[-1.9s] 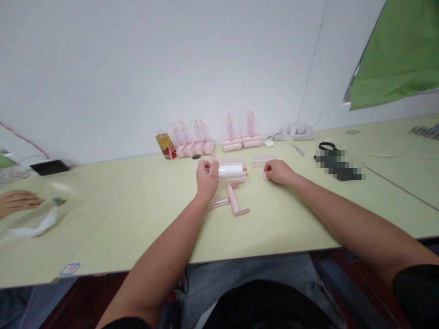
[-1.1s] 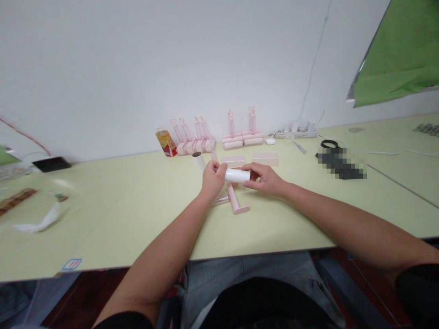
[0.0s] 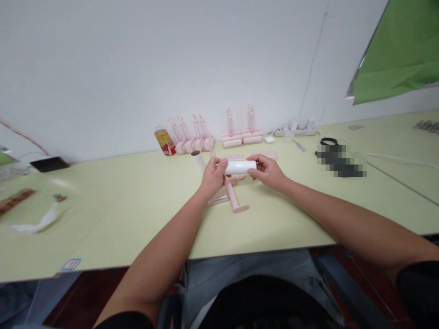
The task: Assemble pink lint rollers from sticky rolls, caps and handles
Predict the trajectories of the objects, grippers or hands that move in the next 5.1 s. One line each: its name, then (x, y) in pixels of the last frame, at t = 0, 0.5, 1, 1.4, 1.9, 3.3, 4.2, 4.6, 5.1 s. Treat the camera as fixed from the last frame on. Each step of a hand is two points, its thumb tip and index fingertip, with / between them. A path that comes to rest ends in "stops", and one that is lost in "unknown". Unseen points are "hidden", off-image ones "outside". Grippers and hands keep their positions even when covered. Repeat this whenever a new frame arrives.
left hand: (227, 159)/(224, 165) (227, 160)/(224, 166) (227, 160)/(224, 166) (230, 163)/(223, 166) (232, 164)/(224, 166) (232, 164)/(224, 166) (227, 160)/(224, 166) (230, 162)/(225, 166) (234, 165)/(229, 168)
right hand: (248, 171)/(248, 162) (247, 173)/(247, 163) (247, 173)/(246, 164) (247, 172)/(246, 163) (248, 172)/(247, 164) (246, 175)/(243, 168) (247, 172)/(246, 166) (246, 181)/(239, 170) (245, 184)/(239, 170)

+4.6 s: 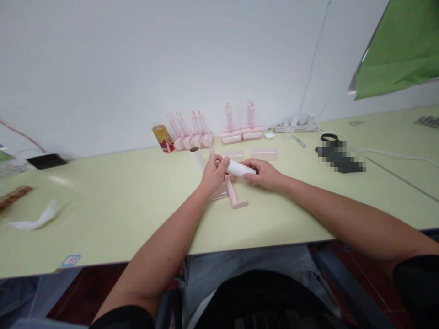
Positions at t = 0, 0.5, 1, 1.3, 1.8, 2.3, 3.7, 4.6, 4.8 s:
left hand: (229, 158)/(224, 163) (233, 161)/(228, 164) (236, 163)/(230, 165) (234, 162)/(228, 164) (234, 162)/(229, 164) (236, 163)/(230, 166) stops

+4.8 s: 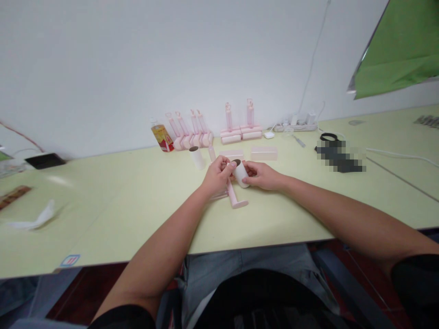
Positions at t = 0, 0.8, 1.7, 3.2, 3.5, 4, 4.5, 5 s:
pink end cap: (232, 164) (232, 164) (232, 164) (225, 160) (223, 159) (223, 160) (225, 159) (227, 160)
left hand: (236, 163)/(231, 167) (237, 163)/(232, 167) (236, 163)/(232, 167) (228, 162)/(225, 156) (226, 160)/(224, 155) (223, 160)/(223, 154) (229, 160)/(225, 154) (229, 160)/(226, 155)

